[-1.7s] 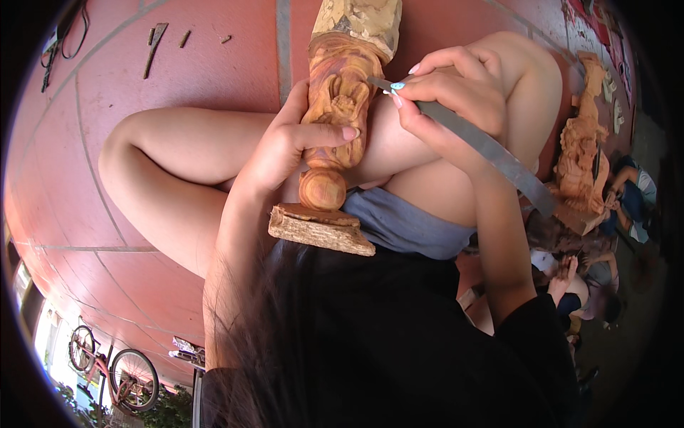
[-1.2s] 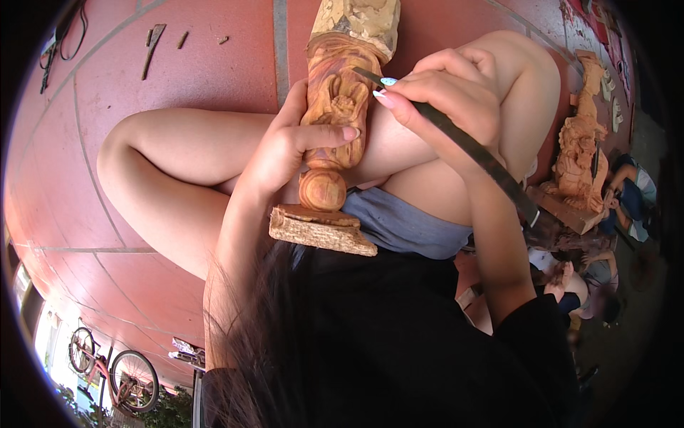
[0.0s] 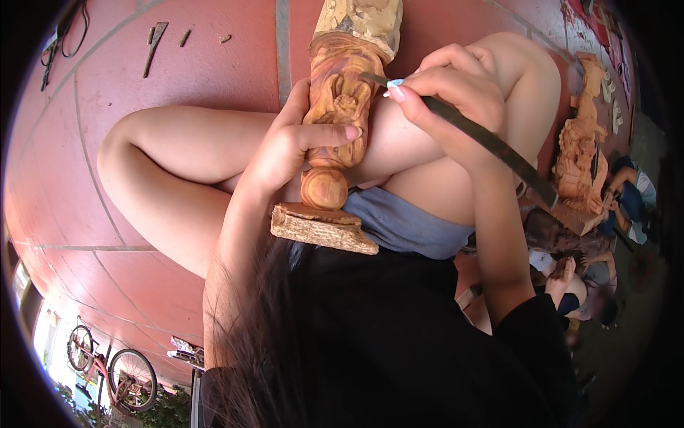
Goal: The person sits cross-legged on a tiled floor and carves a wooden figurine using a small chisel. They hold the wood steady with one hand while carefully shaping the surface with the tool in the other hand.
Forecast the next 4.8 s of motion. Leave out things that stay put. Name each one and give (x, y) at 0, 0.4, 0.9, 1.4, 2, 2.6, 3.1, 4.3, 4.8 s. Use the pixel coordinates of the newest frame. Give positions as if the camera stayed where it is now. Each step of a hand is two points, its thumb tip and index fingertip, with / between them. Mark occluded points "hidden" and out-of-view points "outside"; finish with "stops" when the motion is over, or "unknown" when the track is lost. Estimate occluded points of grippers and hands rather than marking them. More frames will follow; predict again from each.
long flat metal chisel: (468, 127) (463, 121) (480, 106) (464, 23) (421, 11) (441, 13) (428, 2) (454, 43) (457, 40)
right hand: (394, 92)/(408, 93) (390, 92)/(404, 91) (391, 85)/(403, 86) (374, 32)/(380, 43) (348, 28)/(359, 45) (349, 29)/(359, 46) (369, 8)/(364, 22) (374, 50)/(371, 38) (378, 43)/(376, 34)

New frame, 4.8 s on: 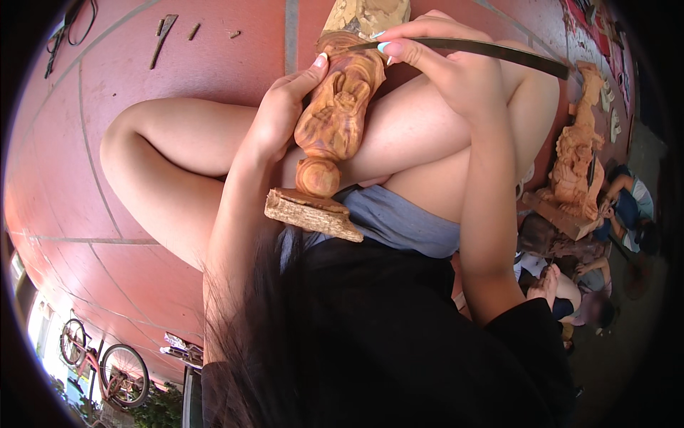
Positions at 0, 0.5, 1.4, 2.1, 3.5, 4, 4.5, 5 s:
long flat metal chisel: (463, 46) (475, 49) (473, 116) (481, 101) (438, 174) (422, 172) (440, 170) (434, 144)
left hand: (319, 58)/(346, 71) (317, 63)/(343, 74) (347, 149)/(335, 77) (348, 148)/(337, 76) (314, 70)/(337, 75) stops
right hand: (388, 46)/(386, 37) (399, 45)/(396, 40) (395, 95)/(413, 99) (396, 84)/(414, 96) (370, 150)/(384, 156) (364, 154)/(373, 156) (375, 150)/(379, 159) (354, 135)/(361, 148)

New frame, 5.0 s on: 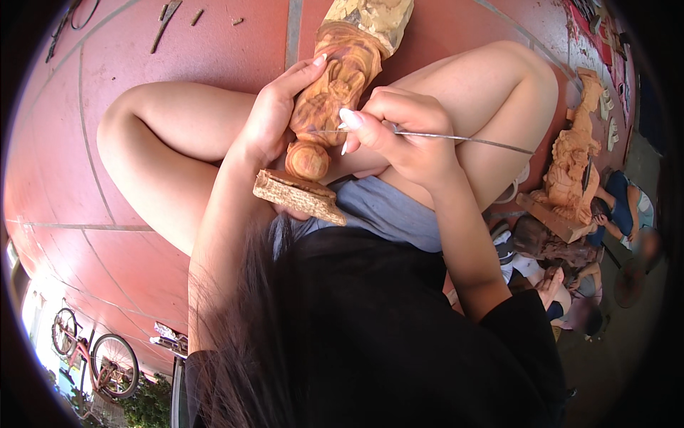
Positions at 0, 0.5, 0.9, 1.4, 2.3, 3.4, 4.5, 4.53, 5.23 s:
small carved wooden figurine: (331, 94) (332, 94) (332, 94) (335, 93) (335, 94) (337, 107) (341, 112) (341, 112) (331, 108)
long flat metal chisel: (431, 135) (425, 141) (432, 151) (426, 154) (436, 151) (494, 66) (479, 63) (478, 62) (452, 106)
left hand: (317, 59)/(344, 67) (316, 59)/(344, 67) (318, 58)/(344, 66) (317, 58)/(342, 64) (321, 58)/(341, 61) (330, 50)/(361, 70) (309, 147)/(331, 72) (310, 147)/(331, 72) (314, 101)/(323, 64)
right hand: (351, 122)/(358, 136) (365, 129)/(366, 141) (370, 136)/(370, 143) (369, 140)/(372, 150) (378, 136)/(383, 144) (439, 30)/(440, 16) (421, 32)/(423, 14) (421, 32)/(423, 14) (395, 102)/(384, 103)

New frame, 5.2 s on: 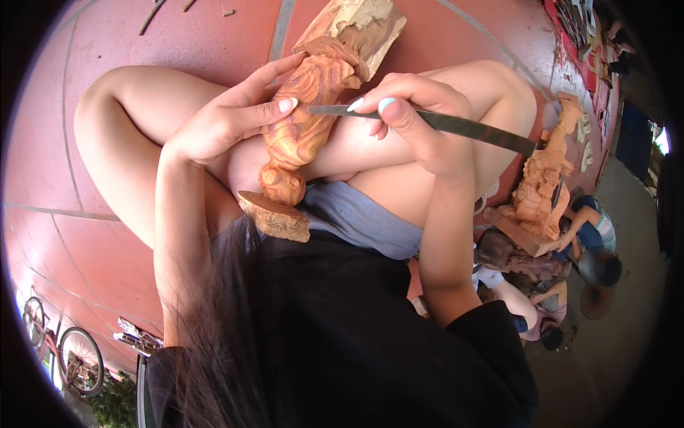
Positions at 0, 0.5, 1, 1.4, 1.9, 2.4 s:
long flat metal chisel: (430, 118) (435, 88) (419, 73) (416, 68) (413, 67) (419, 68)
right hand: (374, 109)/(362, 109) (344, 83)/(366, 106) (340, 82)/(371, 105) (338, 77)/(363, 104) stops

